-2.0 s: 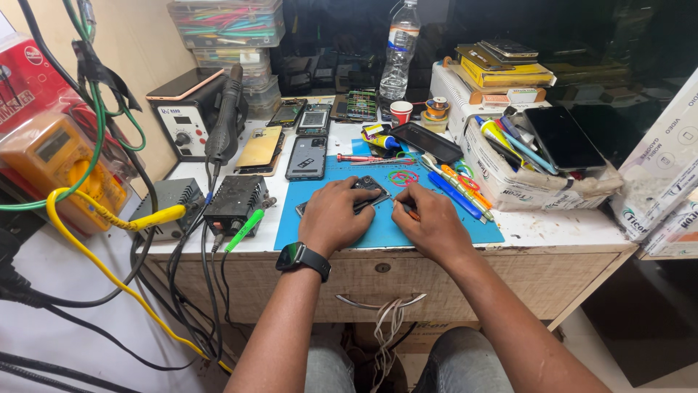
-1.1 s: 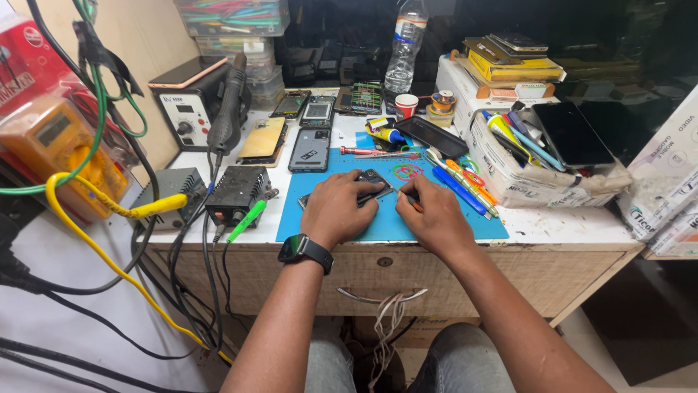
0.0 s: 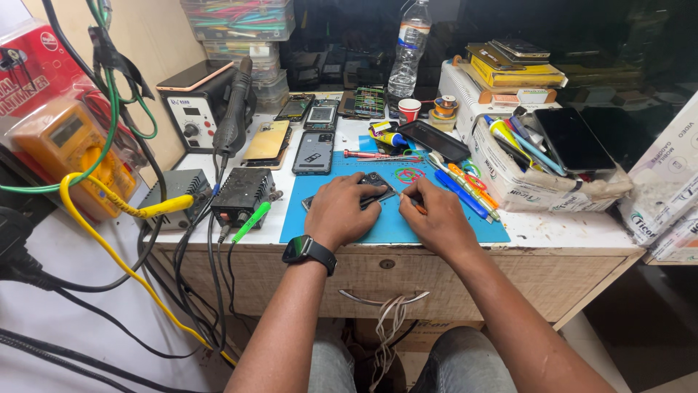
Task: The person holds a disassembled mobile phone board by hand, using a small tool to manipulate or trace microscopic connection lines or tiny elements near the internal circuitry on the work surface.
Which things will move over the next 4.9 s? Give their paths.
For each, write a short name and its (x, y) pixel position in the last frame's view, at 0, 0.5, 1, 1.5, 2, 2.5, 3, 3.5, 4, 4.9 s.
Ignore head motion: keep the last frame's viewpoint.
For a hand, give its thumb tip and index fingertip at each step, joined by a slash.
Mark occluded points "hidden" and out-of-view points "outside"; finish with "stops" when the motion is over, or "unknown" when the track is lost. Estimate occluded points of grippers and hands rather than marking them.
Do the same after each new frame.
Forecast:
left hand: (375, 205)/(381, 188) (375, 205)/(381, 188) (375, 206)/(381, 189) (374, 205)/(379, 189) (375, 205)/(381, 189) (374, 206)/(380, 189) (375, 206)/(380, 189) (374, 206)/(380, 189) (372, 205)/(379, 187) (373, 198)/(365, 177)
right hand: (400, 198)/(407, 194) (402, 196)/(409, 194) (401, 199)/(409, 197) (401, 199)/(408, 198) (404, 197)/(413, 196) (400, 198)/(409, 195) (402, 196)/(410, 192) (404, 194)/(411, 190) (393, 194)/(393, 184) (426, 191)/(445, 189)

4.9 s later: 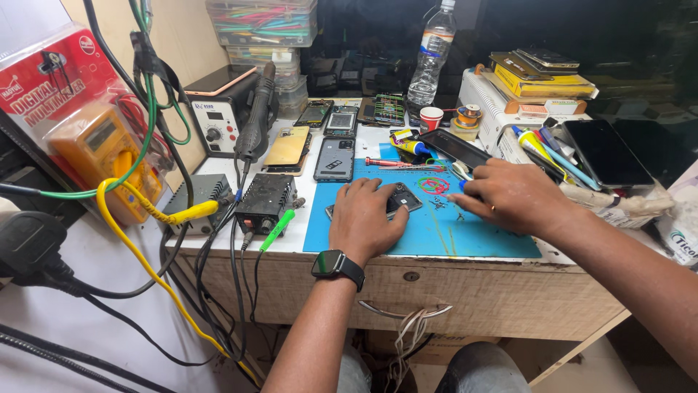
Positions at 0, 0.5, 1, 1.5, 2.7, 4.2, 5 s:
small orange-handled precision tool: hidden (475, 207) (460, 222) (456, 226) (452, 224) stops
left hand: (402, 210)/(393, 188) (398, 206)/(384, 197) (391, 217)/(388, 195) (399, 218)/(396, 195) (407, 211)/(403, 207) stops
right hand: (458, 204)/(477, 202) (452, 201)/(450, 192) (442, 218)/(449, 212) (440, 223)/(441, 210) (437, 217)/(443, 215) stops

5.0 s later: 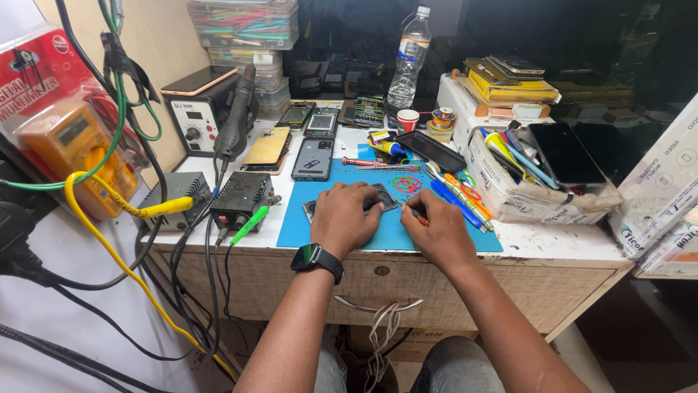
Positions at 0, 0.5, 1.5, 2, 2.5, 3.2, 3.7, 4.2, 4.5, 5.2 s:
right hand: (402, 210)/(412, 208) (402, 207)/(411, 206) (400, 211)/(409, 209) (403, 206)/(410, 206) (400, 208)/(410, 207) (398, 208)/(408, 205) (399, 205)/(410, 204) (398, 209)/(407, 207) (398, 209)/(407, 206) (403, 199)/(403, 191)

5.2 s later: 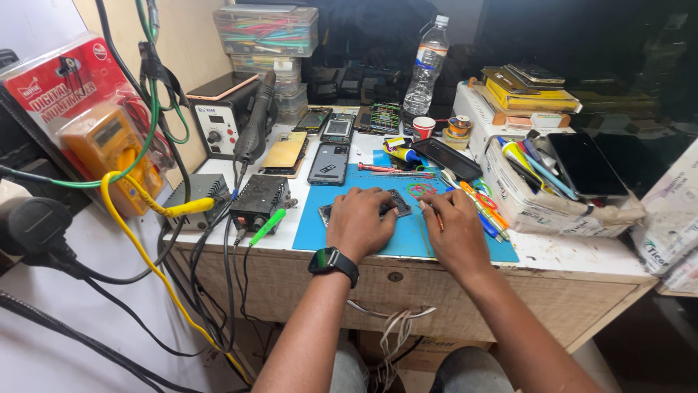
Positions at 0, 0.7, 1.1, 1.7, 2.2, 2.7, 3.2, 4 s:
small orange-handled precision tool: (437, 217) hidden hidden (490, 165) (471, 180) (446, 215) stops
left hand: (395, 211)/(391, 203) (392, 212)/(389, 206) (392, 215)/(392, 207) (395, 216)/(389, 204) (398, 212)/(388, 202) (408, 219)/(390, 198) stops
right hand: (422, 206)/(422, 199) (434, 216)/(434, 201) (456, 190)/(449, 184) (485, 163)/(479, 170) (459, 185)/(454, 182) (427, 214)/(427, 209) (428, 217)/(431, 213) (428, 215)/(432, 215)

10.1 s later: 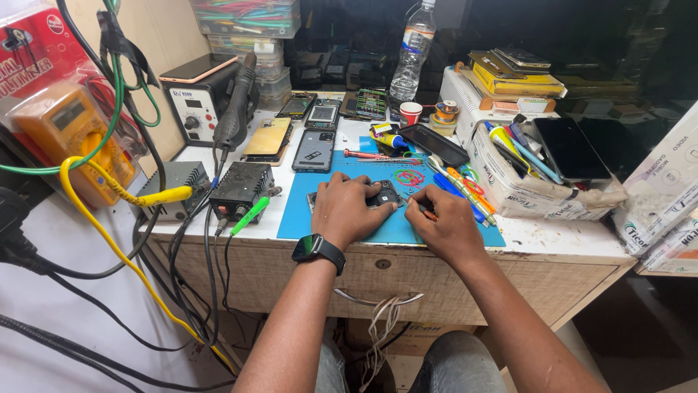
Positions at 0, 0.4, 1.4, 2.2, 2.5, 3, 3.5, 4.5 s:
right hand: (410, 203)/(415, 201) (410, 203)/(417, 201) (409, 203)/(415, 201) (411, 199)/(417, 195) (406, 204)/(413, 201) (407, 194)/(406, 180) (408, 208)/(408, 193) (409, 196)/(410, 187)

